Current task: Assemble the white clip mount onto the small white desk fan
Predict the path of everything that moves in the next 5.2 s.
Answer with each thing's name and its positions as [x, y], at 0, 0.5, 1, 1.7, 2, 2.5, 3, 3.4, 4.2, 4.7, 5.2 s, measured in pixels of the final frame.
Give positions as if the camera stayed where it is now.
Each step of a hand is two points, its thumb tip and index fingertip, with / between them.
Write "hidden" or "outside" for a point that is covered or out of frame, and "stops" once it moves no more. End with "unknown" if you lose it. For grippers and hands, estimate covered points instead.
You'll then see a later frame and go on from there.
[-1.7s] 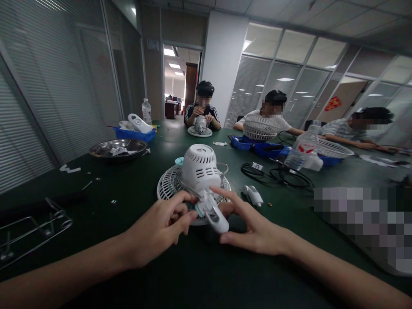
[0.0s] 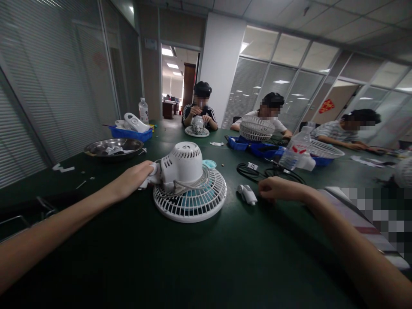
small white desk fan: [189, 182] [189, 181] [190, 182] [196, 182] [194, 181] [192, 190] [194, 194] [195, 191] [192, 192] [193, 193] [196, 190]
left hand: [159, 165]/[157, 173] [156, 161]/[160, 167] [159, 168]/[163, 164] [163, 175]/[170, 164] [162, 177]/[169, 164] [165, 181]/[169, 169] [162, 174]/[169, 173] [159, 179]/[168, 171] [161, 179]/[167, 175] stops
right hand: [259, 196]/[264, 198] [242, 198]/[242, 200] [247, 195]/[249, 198] [247, 189]/[248, 192] [241, 171]/[239, 171] [167, 183]/[162, 180] [163, 178]/[158, 172] [162, 172]/[164, 174] [165, 174]/[160, 174] [161, 175]/[163, 176] [161, 176]/[161, 174]

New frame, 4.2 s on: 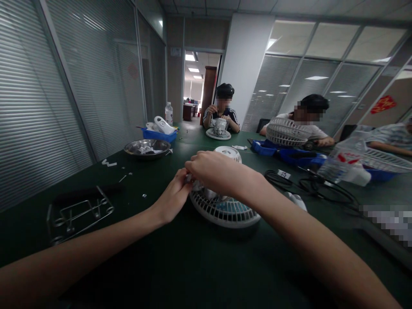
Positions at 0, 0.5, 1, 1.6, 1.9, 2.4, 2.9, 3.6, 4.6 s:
small white desk fan: [223, 197] [225, 197] [226, 195] [227, 195] [227, 189] [227, 185] stops
left hand: [194, 180]/[198, 177] [194, 180]/[197, 178] [194, 181]/[197, 175] [195, 183]/[198, 171] [202, 183]/[199, 170] [192, 168]/[200, 177] [188, 167]/[193, 174] [198, 176]/[190, 165] [194, 180]/[189, 164]
right hand: [198, 176]/[193, 176] [195, 177]/[196, 178] [195, 178]/[194, 175] [198, 178]/[195, 170] [211, 169]/[205, 162] [252, 146]/[243, 138] [233, 145]/[233, 143] [238, 159]/[239, 158] [252, 176]/[240, 167]

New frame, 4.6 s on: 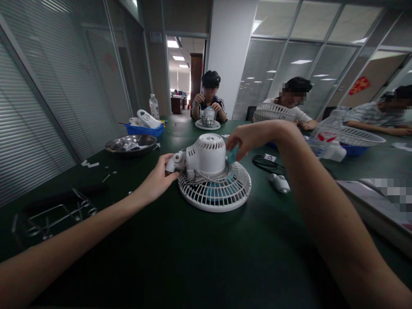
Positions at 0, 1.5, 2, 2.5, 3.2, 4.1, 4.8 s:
left hand: [179, 171]/[175, 156] [195, 192]/[190, 188] [197, 191]/[197, 184] [199, 187]/[195, 203] [198, 186]/[205, 208] [205, 200]/[205, 197] [205, 203]/[199, 196]
right hand: [237, 162]/[225, 154] [219, 200]/[215, 200] [221, 193]/[215, 181] [220, 198]/[217, 188] [223, 195]/[217, 192] [225, 197]/[220, 195] [223, 198]/[218, 195]

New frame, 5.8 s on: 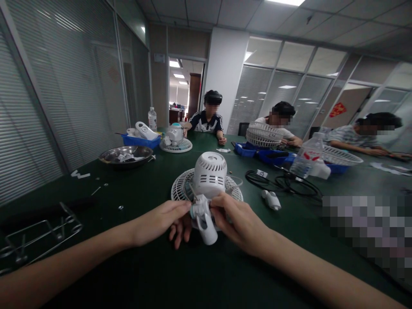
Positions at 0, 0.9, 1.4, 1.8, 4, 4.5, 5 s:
small white desk fan: [208, 187] [203, 186] [195, 183] [205, 166] [210, 134] stops
small white desk fan: [176, 140] [176, 140] [176, 140] [176, 140] [176, 140] [180, 146] [198, 167]
round turquoise fan cap: hidden hidden hidden hidden [175, 125] [181, 127] [201, 139]
left hand: [196, 204]/[193, 225] [185, 206]/[183, 218] [179, 213]/[180, 215] [180, 219]/[179, 221] [175, 144]/[172, 140] [181, 144]/[179, 140] [201, 173]/[193, 167]
right hand: [215, 214]/[210, 212] [209, 240]/[202, 215] [201, 227]/[180, 215] [223, 193]/[206, 185] [229, 182]/[227, 179] [239, 198]/[226, 192] [240, 217]/[226, 213]

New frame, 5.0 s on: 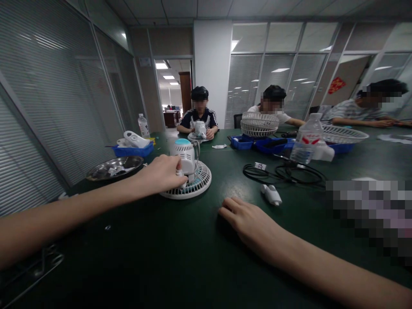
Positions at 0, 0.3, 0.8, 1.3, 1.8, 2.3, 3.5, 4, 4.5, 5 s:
small white desk fan: [187, 171] [190, 187] [184, 193] stops
round turquoise fan cap: [183, 142] [186, 151] [186, 154] [186, 153] [184, 154] [183, 155] [199, 174] [201, 173] [200, 176] [200, 176]
left hand: [187, 179]/[180, 173] [203, 208]/[189, 197] [180, 252]/[200, 212] [177, 266]/[196, 252] [184, 305]/[205, 275] [195, 285]/[206, 244] [156, 193]/[152, 175] [166, 198]/[154, 168] [163, 199]/[154, 170] [147, 178]/[145, 174]
right hand: [235, 221]/[221, 218] [231, 218]/[222, 219] [233, 217]/[222, 216] [235, 204]/[227, 206] [232, 192]/[225, 187] [176, 150]/[176, 155] [201, 172]/[206, 180] [201, 176]/[206, 181] [222, 183]/[217, 173] [260, 187]/[270, 189]

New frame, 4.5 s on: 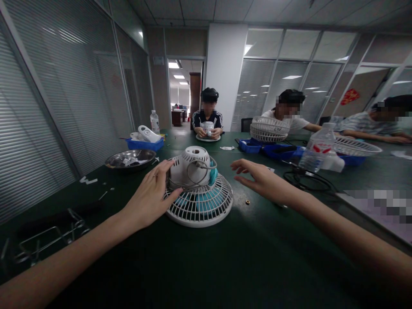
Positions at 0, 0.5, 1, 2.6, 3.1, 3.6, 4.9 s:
white plastic mount connector: hidden [284, 198] hidden [288, 175] [286, 169] hidden [242, 189]
left hand: [181, 189]/[174, 162] [167, 169]/[164, 165] [188, 216]/[195, 207] [47, 133]/[12, 128] [135, 152]/[135, 153] [136, 162]/[145, 171] [186, 230]/[211, 224]
right hand: [236, 179]/[231, 170] [270, 188]/[279, 192] [270, 189]/[268, 187] [288, 166]/[289, 164] [288, 160]/[279, 164] unknown

